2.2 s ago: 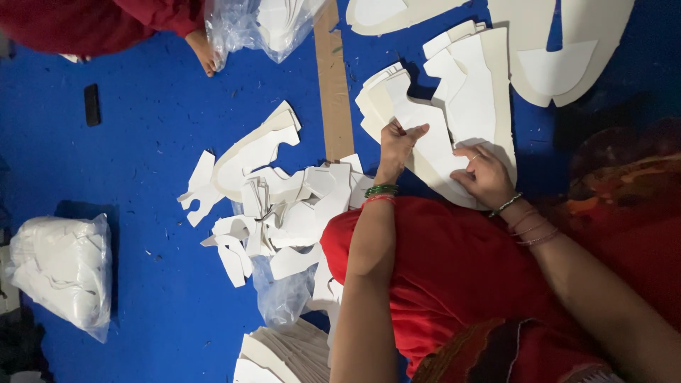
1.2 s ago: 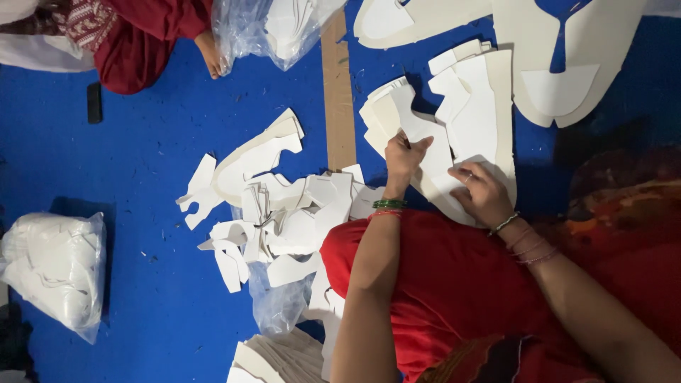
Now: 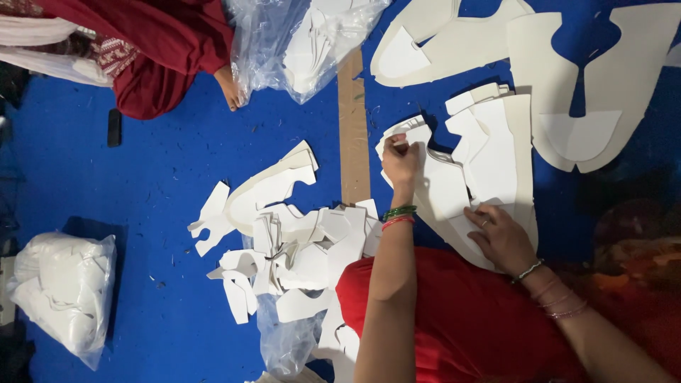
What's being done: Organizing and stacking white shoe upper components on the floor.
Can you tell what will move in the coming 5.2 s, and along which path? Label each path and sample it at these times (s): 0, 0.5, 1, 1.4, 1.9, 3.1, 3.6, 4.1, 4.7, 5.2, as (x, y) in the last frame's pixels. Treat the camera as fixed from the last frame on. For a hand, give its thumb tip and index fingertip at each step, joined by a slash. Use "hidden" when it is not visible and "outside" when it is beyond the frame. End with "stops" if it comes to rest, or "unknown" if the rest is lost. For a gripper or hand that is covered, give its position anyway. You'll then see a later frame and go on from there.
stack of cream shoe uppers: (485, 183) (485, 183) (485, 183) (485, 183) (485, 183) (470, 177) (464, 165) (464, 165) (456, 172) (452, 175)
white side panel piece: (443, 186) (435, 186) (434, 183) (439, 188) (438, 181) (436, 164) (435, 168) (435, 170) (425, 169) (420, 164)
left hand: (415, 143)/(406, 139) (406, 139)/(398, 119) (411, 146)/(407, 134) (418, 147)/(411, 140) (417, 138)/(411, 135) (414, 156)/(383, 139) (421, 135)/(402, 122) (420, 139)/(406, 124) (392, 156)/(380, 170) (411, 161)/(378, 179)
right hand: (470, 234)/(465, 210) (461, 227)/(454, 204) (463, 230)/(462, 215) (468, 234)/(470, 220) (464, 232)/(463, 216) (491, 201)/(522, 169) (443, 225)/(440, 194) (438, 226)/(436, 194) (494, 178)/(516, 156) (482, 164)/(500, 158)

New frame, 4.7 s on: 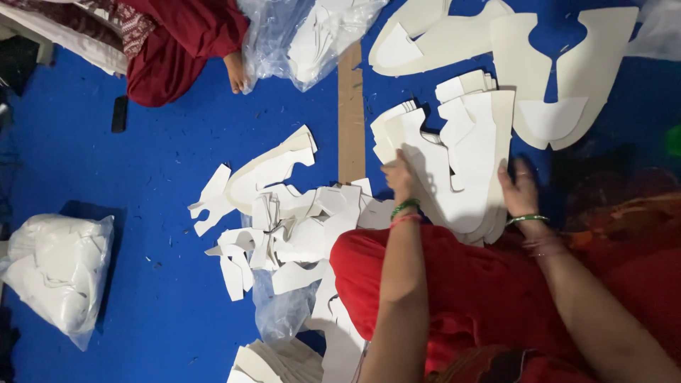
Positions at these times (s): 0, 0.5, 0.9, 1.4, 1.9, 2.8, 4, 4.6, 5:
stack of cream shoe uppers: (460, 165) (456, 167) (468, 159) (488, 162) (460, 153) (481, 163) stops
white side panel piece: (430, 162) (426, 156) (433, 139) (433, 135) (432, 132) (457, 144) hidden hidden hidden
cream U-shaped shoe upper: (558, 85) (558, 85) (558, 85) (558, 85) (558, 85) (588, 98) (468, 171) (480, 164) (480, 164)
white rounded toe cap piece: (552, 119) (552, 119) (552, 119) (552, 119) (552, 119) (573, 126) (472, 210) (491, 209) (491, 209)
left hand: (398, 151)/(385, 166) (417, 154)/(383, 173) (435, 151)/(412, 142) (420, 156)/(421, 138) (442, 149)/(406, 155) (473, 161)/(447, 132) (429, 173)/(400, 148) (368, 182)/(359, 173) (403, 159)/(394, 146)
right hand: (496, 171)/(517, 151) (484, 158)/(501, 156) (499, 164)/(504, 160) (557, 135)/(566, 95) (483, 150)/(493, 149) (595, 132)/(613, 124) (525, 193)/(530, 170) (523, 195)/(534, 174) (467, 218)/(462, 196)

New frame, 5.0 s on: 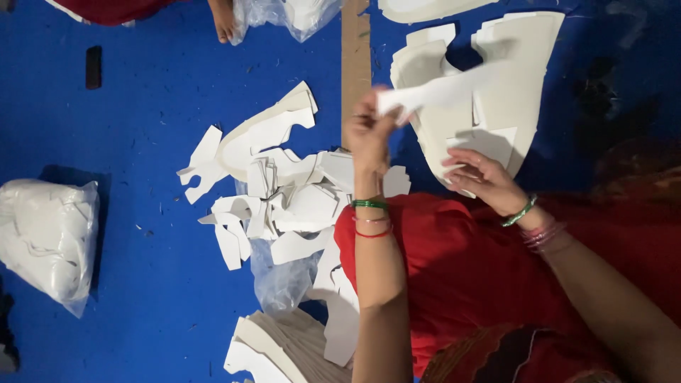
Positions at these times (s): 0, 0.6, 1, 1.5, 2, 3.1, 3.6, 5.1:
white side panel piece: (436, 93) (468, 116) (598, 81) (526, 108) (511, 115) (510, 105) (511, 103) (508, 99)
left hand: (392, 108)/(383, 94) (456, 129)/(457, 116) (477, 135)/(475, 110) (478, 178)/(483, 169) (474, 180)/(480, 172) (480, 151)/(493, 124) (489, 164)/(499, 132) (486, 164)/(495, 134)
right hand: (460, 171)/(455, 148) (527, 112)/(559, 67) (560, 116)/(565, 97) (538, 120)/(549, 95) (524, 123)/(530, 103) (521, 119)/(529, 101) (520, 122)/(525, 104) (522, 43)/(531, 27)

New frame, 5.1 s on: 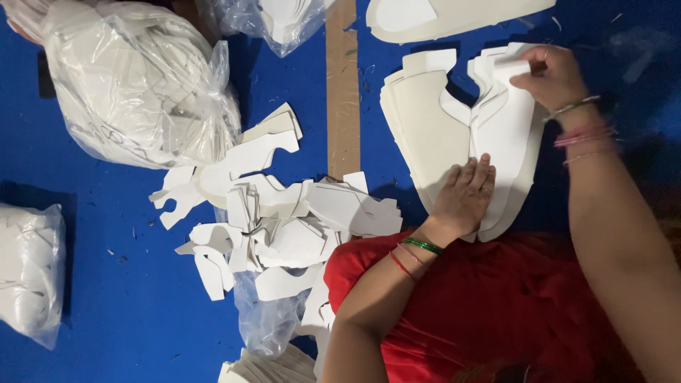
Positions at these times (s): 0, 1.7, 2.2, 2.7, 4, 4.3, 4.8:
white side panel piece: (503, 130) (514, 143) (486, 141) stops
white side panel piece: hidden hidden (345, 214) (343, 225) (375, 141) (332, 159) (322, 161)
left hand: (481, 197)/(491, 167) (479, 184)/(489, 158) (341, 203)/(333, 178) (319, 175)/(319, 172) (381, 143)/(370, 127) (327, 166)/(311, 153) (353, 201)/(346, 164)
right hand: (518, 75)/(528, 59) (514, 116)/(526, 94) (510, 159)/(531, 133) (502, 170)/(524, 145) (478, 192)/(482, 176) (474, 194)/(478, 179) (469, 189)/(471, 170)

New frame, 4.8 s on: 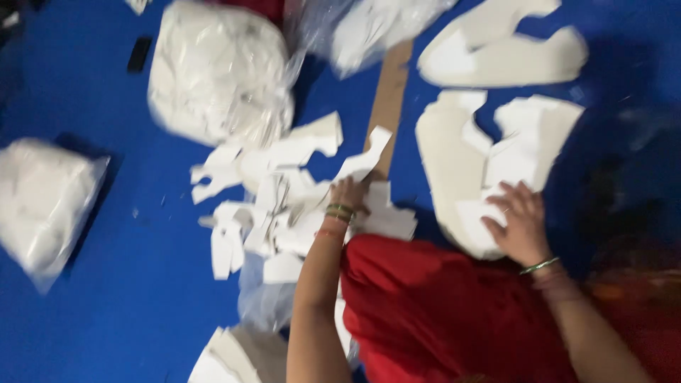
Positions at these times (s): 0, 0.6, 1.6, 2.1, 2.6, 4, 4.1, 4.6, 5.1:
white side panel piece: hidden (360, 127) (469, 154) (469, 155) (461, 160) (451, 160) (457, 156) (472, 160) (476, 167)
left hand: (370, 214)/(370, 178) (372, 129)/(362, 118) (457, 169)/(449, 158) (456, 172)/(447, 162) (445, 160)/(432, 152) (442, 163)/(436, 156) (442, 161)/(439, 155) (453, 174)/(449, 169) (457, 176)/(452, 168)
right hand: (485, 217)/(490, 200) (481, 213)/(485, 194) (471, 222)/(479, 210) (470, 223)/(479, 208) (469, 226)/(469, 203) (466, 232)/(469, 208) (467, 234)/(471, 209) (466, 235)/(475, 217) (467, 237)/(471, 213)

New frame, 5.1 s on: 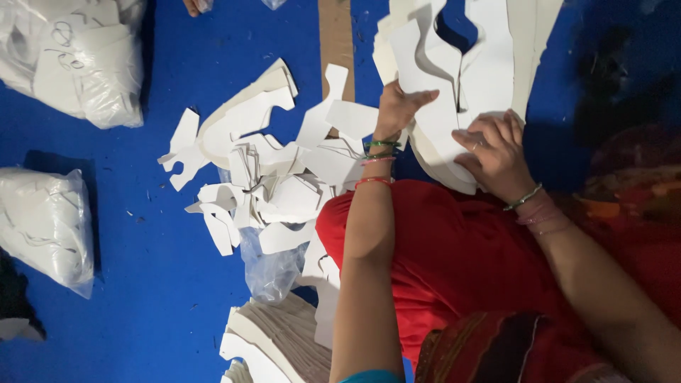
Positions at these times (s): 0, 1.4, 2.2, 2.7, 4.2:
white rounded toe cap piece: (452, 157) (460, 138) (458, 132) (451, 106) (419, 102)
white side panel piece: (431, 90) (374, 90) stops
left hand: (436, 93)/(429, 85) (440, 124)/(426, 109) (425, 113)/(429, 100) (426, 96)/(416, 95) (404, 99)/(403, 102)
right hand: (456, 161)/(455, 134) (476, 133)/(479, 105) (491, 101)/(476, 93) (536, 104)/(545, 91) (499, 126)/(506, 119)

